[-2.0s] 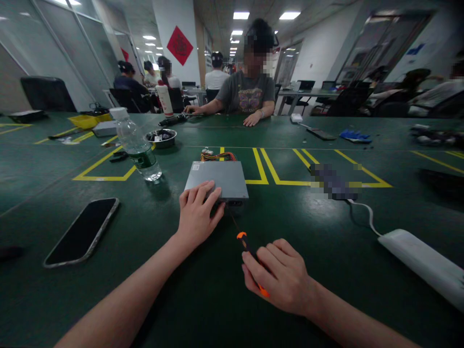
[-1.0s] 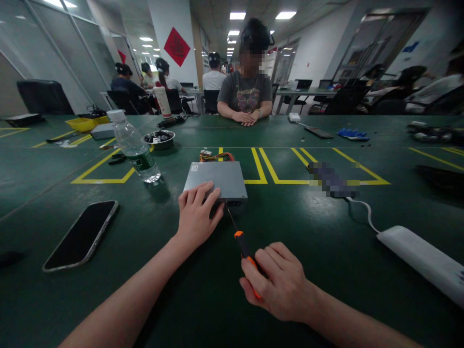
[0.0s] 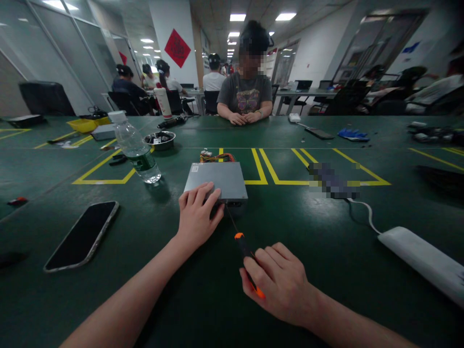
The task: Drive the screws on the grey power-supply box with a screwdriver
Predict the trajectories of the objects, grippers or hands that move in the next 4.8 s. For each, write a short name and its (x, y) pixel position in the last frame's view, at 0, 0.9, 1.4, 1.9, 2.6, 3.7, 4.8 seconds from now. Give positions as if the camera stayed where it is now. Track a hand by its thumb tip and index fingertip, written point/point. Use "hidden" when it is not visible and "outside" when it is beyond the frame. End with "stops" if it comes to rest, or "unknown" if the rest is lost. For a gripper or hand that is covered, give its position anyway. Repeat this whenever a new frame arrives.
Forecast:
right hand: (245, 269)/(243, 263) (249, 263)/(248, 257) (248, 263)/(248, 254) (247, 265)/(248, 254) (250, 266)/(241, 266) (248, 268)/(244, 261) (246, 267)/(250, 250)

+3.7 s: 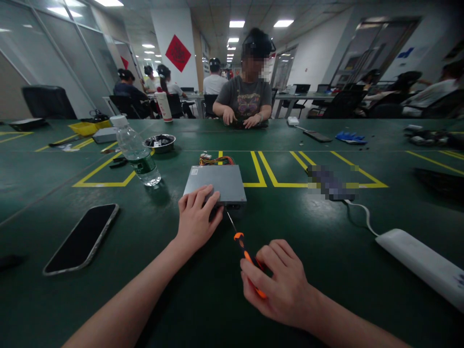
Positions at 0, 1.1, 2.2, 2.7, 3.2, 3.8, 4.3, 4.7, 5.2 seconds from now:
orange and black screwdriver: (245, 252) (248, 250) (240, 256) (264, 259) (264, 254) (249, 248) (250, 248) (245, 252) (244, 254)
right hand: (246, 270)/(242, 263) (244, 269)/(248, 252) (242, 268)/(236, 270) (265, 269)/(260, 264) (267, 267)/(261, 260) (253, 262)/(247, 256) (252, 260)/(247, 255) (245, 269)/(240, 260) (246, 267)/(241, 267)

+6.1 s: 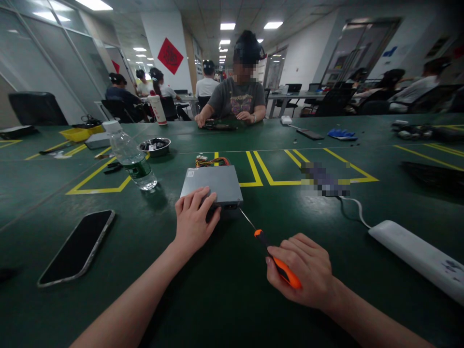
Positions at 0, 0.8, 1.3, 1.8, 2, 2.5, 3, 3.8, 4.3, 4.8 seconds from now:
orange and black screwdriver: (267, 245) (262, 250) stops
right hand: (271, 258)/(268, 254) (263, 261)/(261, 260) (264, 260)/(263, 261) (263, 263)/(260, 261) (258, 272)/(257, 262) (257, 273)/(258, 259) (255, 270)/(259, 254) (262, 262)/(260, 259) (255, 276)/(255, 256) (256, 271)/(259, 253)

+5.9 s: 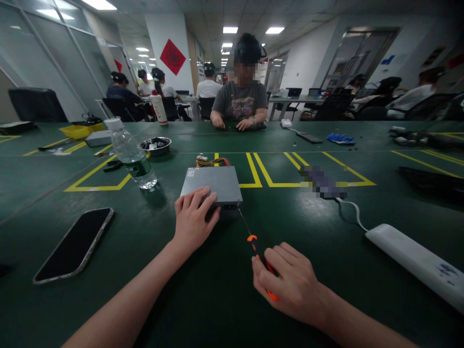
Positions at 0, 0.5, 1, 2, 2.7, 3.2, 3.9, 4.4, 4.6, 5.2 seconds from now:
orange and black screwdriver: (257, 252) (257, 252) (258, 250) (243, 250) (243, 249) (235, 252) (233, 249) (239, 247) (237, 251) (236, 250)
right hand: (258, 265)/(254, 270) (257, 264)/(254, 271) (253, 265)/(252, 252) (245, 264)/(240, 258) (243, 262)/(238, 255) (230, 287)/(230, 264) (229, 275)/(231, 258) (237, 278)/(237, 259) (243, 273)/(234, 269) (241, 272)/(232, 270)

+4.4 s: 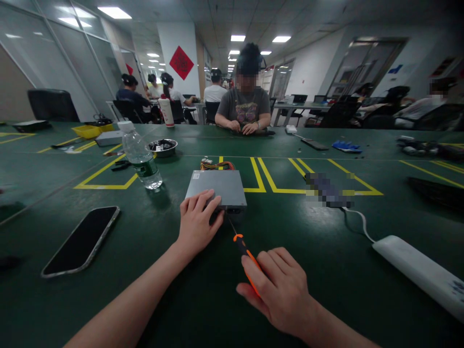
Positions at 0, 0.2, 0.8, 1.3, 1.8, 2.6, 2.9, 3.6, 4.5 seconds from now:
right hand: (241, 283)/(241, 263) (247, 278)/(238, 273) (244, 277)/(236, 274) (244, 278)/(241, 259) (235, 279)/(238, 257) (241, 278)/(235, 270) (227, 290)/(230, 273) (243, 274)/(245, 257) (243, 273)/(249, 254)

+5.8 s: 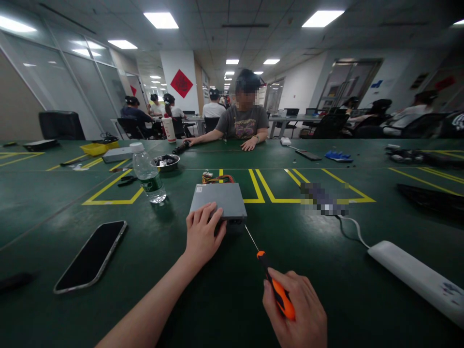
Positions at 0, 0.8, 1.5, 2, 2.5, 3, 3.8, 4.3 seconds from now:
orange and black screwdriver: (267, 271) (260, 264) (254, 268) (260, 265) stops
right hand: (270, 284)/(267, 270) (256, 285)/(259, 267) (256, 281)/(248, 282) (260, 281)/(263, 267) (258, 282)/(253, 273) (263, 281)/(256, 272) (264, 283)/(266, 266) (259, 279)/(266, 267)

